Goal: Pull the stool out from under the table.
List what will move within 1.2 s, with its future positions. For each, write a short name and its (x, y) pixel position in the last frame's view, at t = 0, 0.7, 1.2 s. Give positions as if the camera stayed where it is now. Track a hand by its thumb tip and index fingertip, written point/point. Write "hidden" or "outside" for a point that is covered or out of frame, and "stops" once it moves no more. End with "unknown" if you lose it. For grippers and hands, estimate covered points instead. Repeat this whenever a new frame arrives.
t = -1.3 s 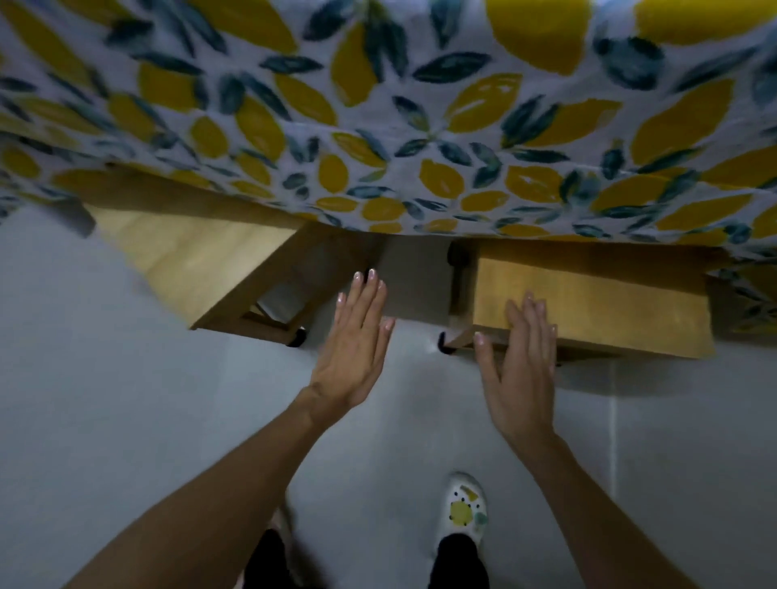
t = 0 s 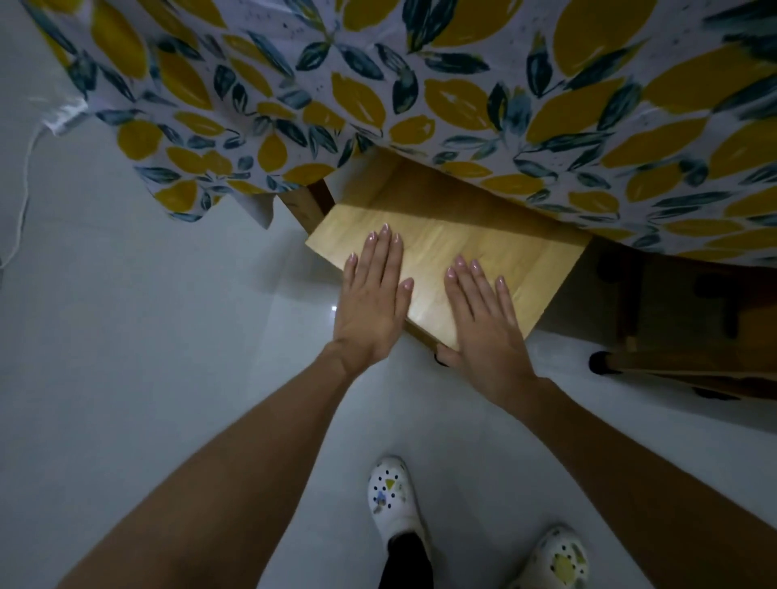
light wooden stool: (447, 249) (443, 260) (429, 230)
left hand: (404, 278)/(394, 237) (386, 331)/(364, 284) (380, 281)/(360, 235)
right hand: (440, 345)/(457, 269) (445, 355)/(498, 303) (436, 306)/(489, 253)

